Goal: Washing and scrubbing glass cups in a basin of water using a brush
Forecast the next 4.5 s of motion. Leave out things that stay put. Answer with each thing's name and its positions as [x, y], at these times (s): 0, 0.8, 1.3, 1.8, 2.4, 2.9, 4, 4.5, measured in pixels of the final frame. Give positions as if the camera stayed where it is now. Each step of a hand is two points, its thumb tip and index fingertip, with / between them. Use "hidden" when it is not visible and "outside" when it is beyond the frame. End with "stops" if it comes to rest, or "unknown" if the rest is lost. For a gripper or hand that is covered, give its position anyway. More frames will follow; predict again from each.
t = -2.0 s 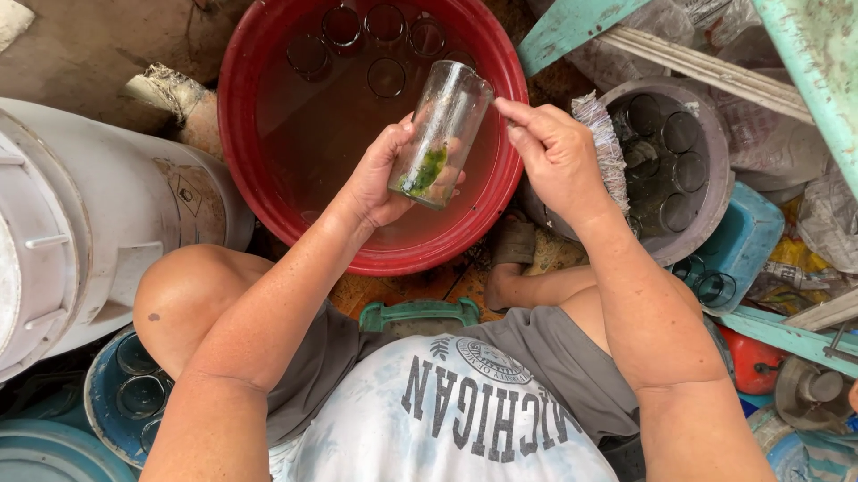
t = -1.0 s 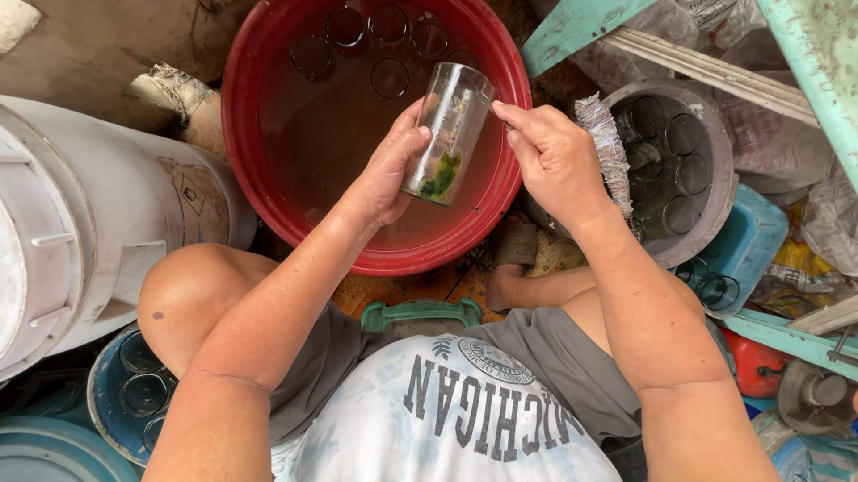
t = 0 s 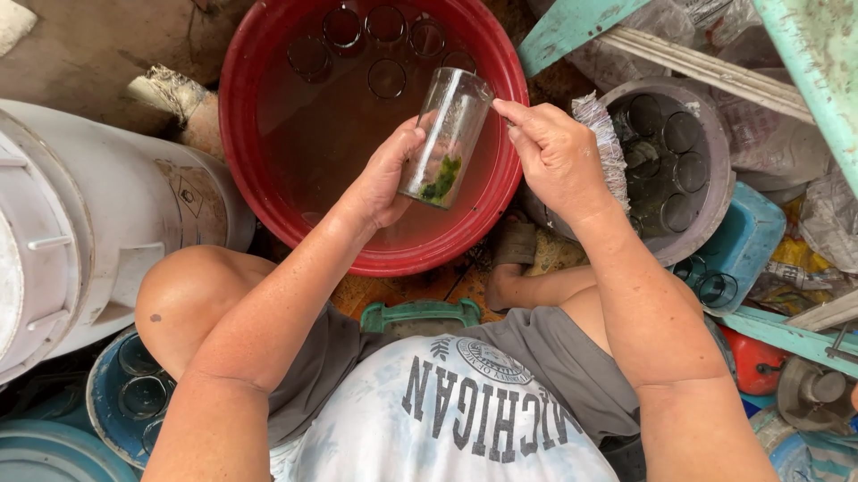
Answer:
right hand: [516, 131]/[497, 107] [491, 175]/[457, 162] [508, 137]/[484, 112] [491, 166]/[456, 152] [501, 151]/[472, 130] [509, 136]/[486, 110] [520, 135]/[501, 109] [482, 184]/[454, 171]

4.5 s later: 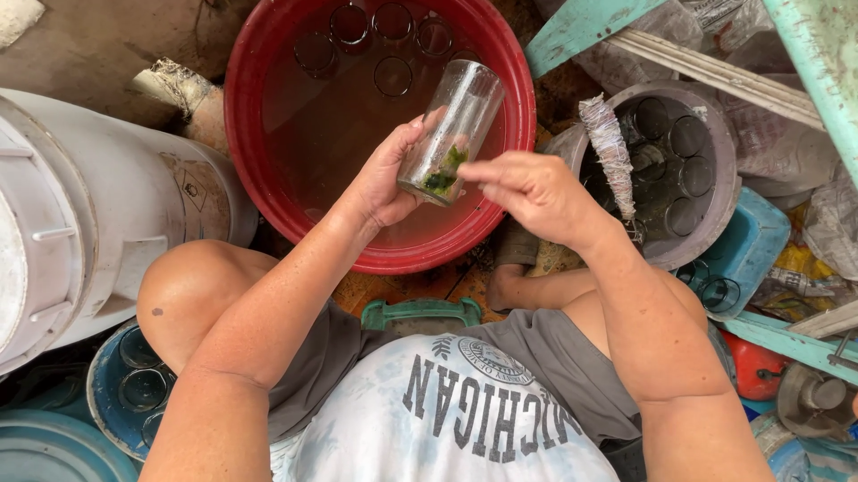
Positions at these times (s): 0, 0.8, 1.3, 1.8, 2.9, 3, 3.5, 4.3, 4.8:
green leafy scrap: [444, 171] [452, 171] [451, 175] [458, 175] [457, 183] [457, 181] [458, 182] stops
right hand: [486, 184]/[459, 170] [494, 162]/[469, 148] [483, 181]/[447, 170] [502, 150]/[477, 129] [519, 136]/[493, 114] [496, 163]/[469, 151] [519, 141]/[491, 118] [522, 130]/[501, 106] [516, 141]/[488, 118]

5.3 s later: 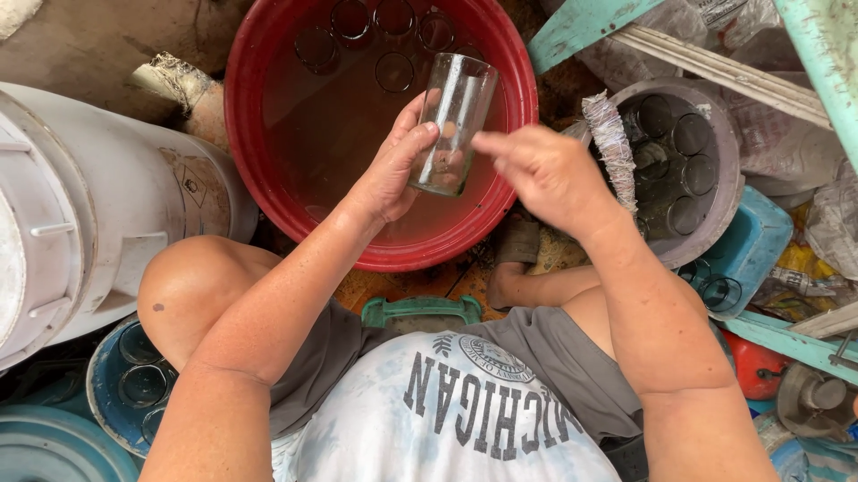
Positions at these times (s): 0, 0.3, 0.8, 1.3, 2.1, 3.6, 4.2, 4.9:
clear drinking glass: [453, 125] [455, 123] [453, 120] [453, 120] [461, 123] [378, 82] [363, 115] [392, 123]
red-handled knife: hidden hidden hidden hidden hidden hidden [810, 29] outside
left hand: [436, 124]/[438, 94] [439, 126]/[442, 102] [429, 119]/[441, 100] [426, 119]/[439, 100] [442, 145]/[447, 94] [362, 102]/[354, 57] [338, 130]/[352, 85] [373, 140]/[393, 101]
right hand: [500, 165]/[473, 147] [511, 153]/[478, 140] [491, 171]/[455, 163] [497, 168]/[464, 155] [522, 127]/[503, 103] [421, 209]/[422, 212] [820, 70]/[825, 22] [621, 179]/[648, 142]

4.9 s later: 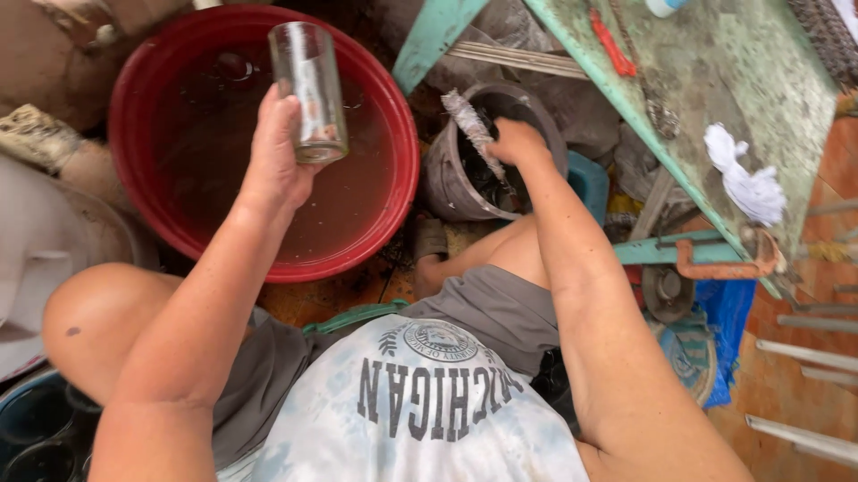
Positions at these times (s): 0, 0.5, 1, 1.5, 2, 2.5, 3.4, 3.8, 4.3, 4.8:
clear drinking glass: [308, 92] [316, 102] [306, 181] [282, 193] [270, 191] [270, 188] [300, 80] [257, 11] [221, 29] [226, 24]
green leafy scrap: hidden hidden hidden hidden hidden hidden hidden hidden [184, 20] [171, 8]
thin rusty metal rod tool: [641, 74] [641, 74] [641, 74] [641, 74] [644, 58] [561, 59] [398, 59] [399, 50] [381, 62] [326, 106]
left hand: [297, 101]/[304, 80] [303, 108]/[303, 85] [321, 183]/[299, 168] [297, 217]/[259, 178] [290, 235]/[261, 195] [299, 224]/[265, 199] [294, 91]/[271, 33] outside outside outside
right hand: [488, 147]/[498, 120] [482, 160]/[506, 126] [435, 150]/[436, 128] [594, 76]/[607, 59] [660, 114]/[664, 106] unknown

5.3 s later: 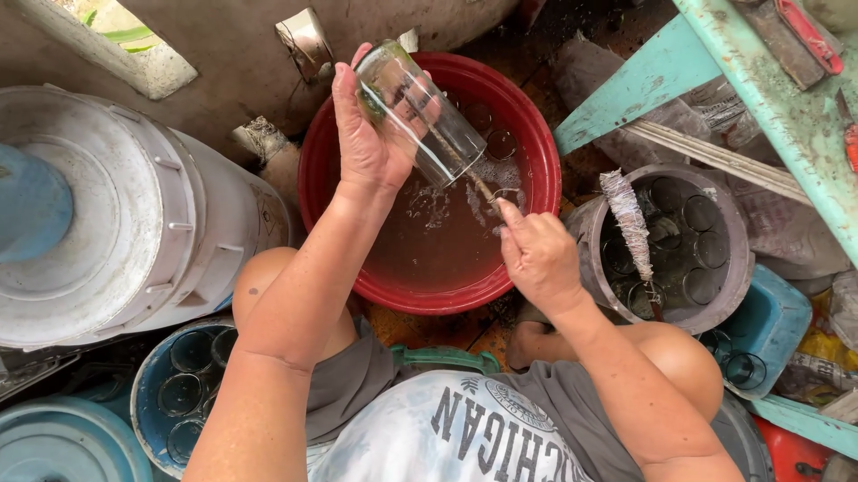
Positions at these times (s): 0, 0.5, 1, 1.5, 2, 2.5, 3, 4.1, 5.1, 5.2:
clear drinking glass: [418, 114] [436, 128] [415, 109] [396, 103] [392, 105] [381, 100] [369, 95] [364, 89] [394, 104] [388, 101]
green leafy scrap: [373, 107] [391, 115] [386, 132] [400, 121] [399, 126] [395, 127] [393, 118] [372, 105] [394, 143] [387, 139]
thin rusty metal rod tool: [459, 161] [457, 173] [449, 188] [457, 191] [458, 191] [456, 193] [456, 191] [454, 183] [448, 187] [444, 187]
left hand: [342, 67]/[370, 51] [369, 74]/[396, 57] [338, 64]/[378, 59] [320, 56]/[350, 54] [311, 57]/[348, 61] [301, 64]/[331, 60] [288, 60]/[313, 62] [279, 62]/[312, 58] [317, 50]/[356, 58] [309, 48]/[347, 55]
right hand: [506, 228]/[499, 203] [493, 229]/[490, 203] [490, 240]/[482, 214] [506, 241]/[487, 219] [509, 243]/[493, 218] [510, 244]/[493, 220] [510, 242]/[492, 223] [507, 238]/[490, 216] [493, 236]/[486, 213] [491, 237]/[484, 212]

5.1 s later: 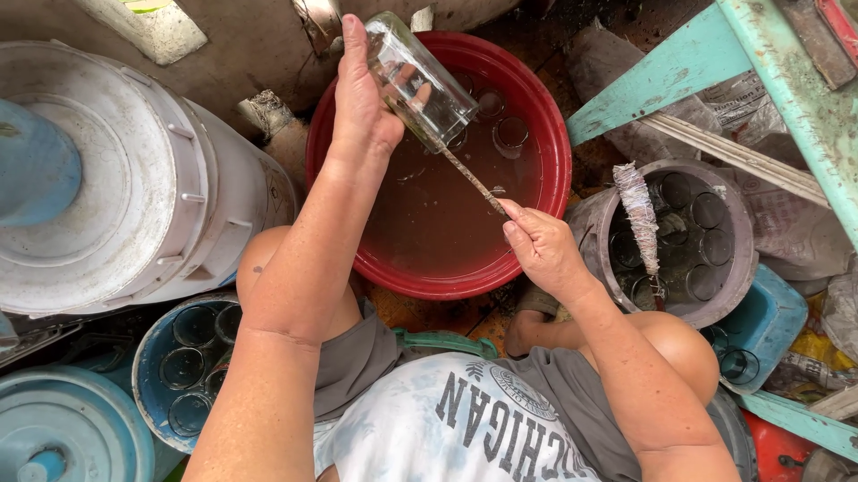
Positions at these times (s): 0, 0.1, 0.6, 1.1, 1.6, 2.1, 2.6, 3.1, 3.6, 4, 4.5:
clear drinking glass: [417, 82] [411, 79] [387, 75] [387, 80] [402, 80] [404, 86] [400, 73] [364, 54] [386, 63] [387, 56] [444, 94]
green leafy scrap: [414, 123] [407, 119] [387, 108] [394, 109] [400, 113] [403, 114] [410, 97] hidden hidden hidden hidden
thin rusty metal rod tool: [465, 171] [461, 171] [450, 165] [455, 169] [463, 167] [465, 168] [472, 166] [607, 101] [561, 104] [513, 162] [492, 149]
left hand: [344, 19]/[379, 31] [336, 17]/[370, 27] [329, 22]/[339, 36] [327, 25]/[335, 43] [339, 24]/[354, 34] [344, 28]/[360, 43] [340, 25]/[359, 38] [308, 28]/[303, 58] [320, 27]/[342, 33] [316, 19]/[337, 24] [379, 49]/[406, 46]
right hand: [508, 223]/[501, 200] [506, 224]/[499, 199] [502, 214]/[487, 193] [507, 218]/[492, 196] [513, 220]/[501, 196] [518, 218]/[500, 198] [513, 206]/[495, 190] [621, 136]/[602, 126] [582, 167]/[564, 151] [576, 212]/[554, 205] [521, 197]/[518, 175]

